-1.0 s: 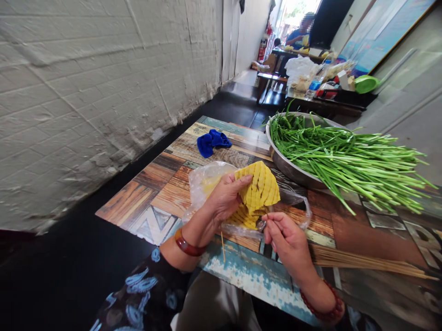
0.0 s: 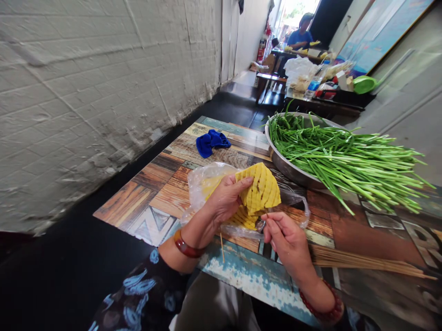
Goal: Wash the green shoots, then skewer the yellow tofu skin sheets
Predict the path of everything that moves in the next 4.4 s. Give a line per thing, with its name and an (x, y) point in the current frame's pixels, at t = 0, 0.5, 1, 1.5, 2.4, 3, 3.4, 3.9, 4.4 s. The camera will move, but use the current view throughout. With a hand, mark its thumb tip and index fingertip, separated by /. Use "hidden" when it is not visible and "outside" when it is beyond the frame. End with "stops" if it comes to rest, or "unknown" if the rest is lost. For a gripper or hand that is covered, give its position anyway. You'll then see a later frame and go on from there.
left hand: (259, 180)/(264, 178) (260, 181)/(264, 179) (261, 181)/(265, 180) (259, 178)/(264, 178) (259, 178)/(263, 172) (258, 177)/(258, 171) (259, 179)/(261, 175) stops

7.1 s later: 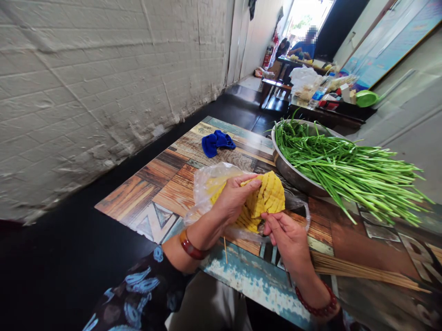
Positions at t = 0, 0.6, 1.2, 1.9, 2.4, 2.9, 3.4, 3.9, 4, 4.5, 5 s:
yellow scored tofu skin sheet: (267, 194) (263, 188) (263, 188) (264, 189) (265, 191) (267, 187) (261, 183) (275, 174) (278, 173) (287, 177) (283, 177)
thin bamboo skewer: (271, 227) (271, 224) (271, 223) (271, 221) (268, 218) (277, 211) (270, 213) (282, 206) (287, 207) (292, 214) (290, 213)
yellow tofu skin sheet on a skewer: hidden (224, 200) (224, 200) (224, 200) (224, 200) (224, 200) (224, 200) (224, 200) (224, 200) (224, 200) (240, 212)
left hand: (267, 181)/(269, 179) (261, 175)/(260, 172) (262, 176)/(261, 173) (263, 177)/(262, 176) (265, 179)/(263, 179) (257, 169)/(269, 177) (250, 163)/(261, 166) (246, 156)/(260, 163) (243, 155)/(256, 160) (239, 239)/(233, 242) (255, 279)/(245, 265)
right hand: (267, 215)/(263, 225) (268, 222)/(266, 229) (267, 221)/(265, 228) (265, 219)/(263, 226) (265, 217)/(263, 224) (277, 214)/(270, 217) (272, 222)/(262, 215) (281, 219)/(273, 210) (283, 221)/(277, 211) (287, 229)/(282, 217) (286, 230)/(280, 217)

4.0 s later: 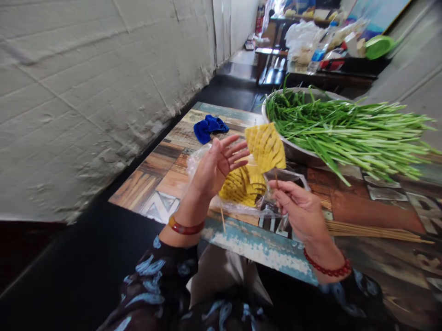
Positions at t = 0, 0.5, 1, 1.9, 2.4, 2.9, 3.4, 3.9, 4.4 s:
yellow scored tofu skin sheet: (266, 148) (273, 150) (269, 150) (284, 145) (281, 147) (277, 149) (275, 148) stops
thin bamboo skewer: (277, 180) (281, 185) (279, 184) (290, 184) (287, 188) (283, 189) (282, 184) (280, 186) (273, 189)
yellow tofu skin sheet on a skewer: (229, 186) (229, 186) (233, 190) (238, 189) (223, 169) (220, 168) (216, 165) stops
left hand: (221, 133)/(239, 138) (232, 213)/(230, 217) (246, 244)/(242, 235) (264, 275)/(254, 255) (257, 253)/(246, 235) (254, 251)/(244, 234) (250, 243)/(241, 230) (244, 240)/(239, 227) (242, 242)/(238, 226)
right hand: (273, 193)/(268, 185) (276, 200)/(272, 190) (276, 200)/(271, 190) (286, 198)/(277, 185) (284, 202)/(275, 189) (282, 203)/(274, 188) stops

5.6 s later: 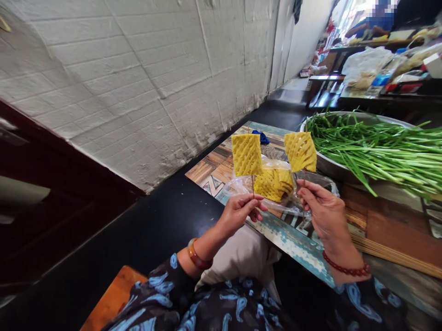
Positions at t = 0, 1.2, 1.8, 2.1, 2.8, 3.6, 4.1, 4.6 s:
yellow scored tofu skin sheet: (300, 152) (306, 145) (307, 148) (304, 151) (307, 151) (304, 151) (287, 154) (277, 164)
thin bamboo skewer: (297, 180) (308, 177) (307, 177) (305, 178) (308, 180) (306, 179) (294, 179) (288, 186)
yellow tofu skin sheet on a skewer: (247, 154) (243, 154) (245, 156) (246, 168) (262, 187) (248, 168) (247, 173) (245, 169)
left hand: (263, 200)/(266, 201) (260, 198)/(262, 198) (260, 201)/(262, 200) (255, 215)/(257, 217) (254, 226)/(258, 232) (248, 193)/(248, 195) (244, 194)/(244, 189) (274, 158)/(273, 158)
right hand: (300, 189)/(298, 182) (307, 185)/(301, 183) (306, 186)/(299, 184) (304, 186)/(298, 184) (306, 187)/(300, 183) (304, 186)/(297, 183) (295, 189)/(288, 184) (288, 192)/(282, 188)

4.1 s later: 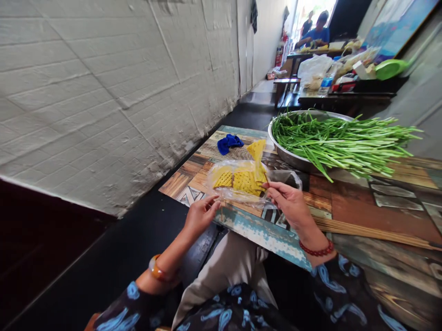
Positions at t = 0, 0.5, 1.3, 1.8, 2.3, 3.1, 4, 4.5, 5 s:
yellow scored tofu skin sheet: (258, 156) (249, 168) (251, 167) (249, 170) (255, 179) (257, 175) (248, 179) (248, 178) (243, 183)
thin bamboo skewer: (267, 179) (262, 187) (260, 191) (257, 194) (260, 206) (266, 203) (261, 203) (260, 202) (257, 207)
left hand: (224, 202)/(223, 196) (244, 163)/(245, 162) (250, 156)/(252, 155) (244, 160)/(249, 158) (251, 169)/(259, 174) (218, 167)/(225, 164) (222, 176)/(225, 160) (230, 164)/(238, 165) (237, 173)/(242, 170)
right hand: (268, 189)/(263, 185) (263, 193)/(257, 190) (260, 195)/(254, 193) (256, 199)/(251, 195) (257, 212)/(254, 212) (260, 208)/(258, 206) (256, 209)/(255, 210) (256, 210)/(253, 211) (254, 214)/(250, 213)

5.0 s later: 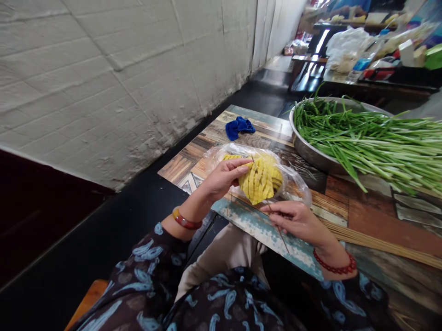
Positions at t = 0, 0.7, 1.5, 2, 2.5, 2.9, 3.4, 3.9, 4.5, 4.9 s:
yellow scored tofu skin sheet: (257, 179) (250, 183) (233, 172) (228, 168) (225, 170) (226, 170) (228, 167) stops
thin bamboo skewer: (269, 208) (261, 217) (235, 203) (225, 193) (227, 190) (225, 198) (226, 192) hidden hidden hidden
left hand: (254, 169)/(257, 164) (246, 180)/(245, 171) (229, 160)/(228, 153) (214, 170)/(214, 160) (212, 178)/(216, 172) (211, 182)/(215, 177) (214, 183)/(218, 178) (218, 184)/(221, 176) (299, 220)/(305, 207) (309, 217)/(318, 205)
right hand: (267, 217)/(260, 213) (256, 229)/(251, 218) (229, 215)/(233, 205) (218, 196)/(223, 192) (219, 195)/(224, 192) (218, 197)/(223, 198) (223, 204)/(219, 204) (235, 215)/(230, 207) (358, 239)/(353, 222) (354, 239)/(344, 225)

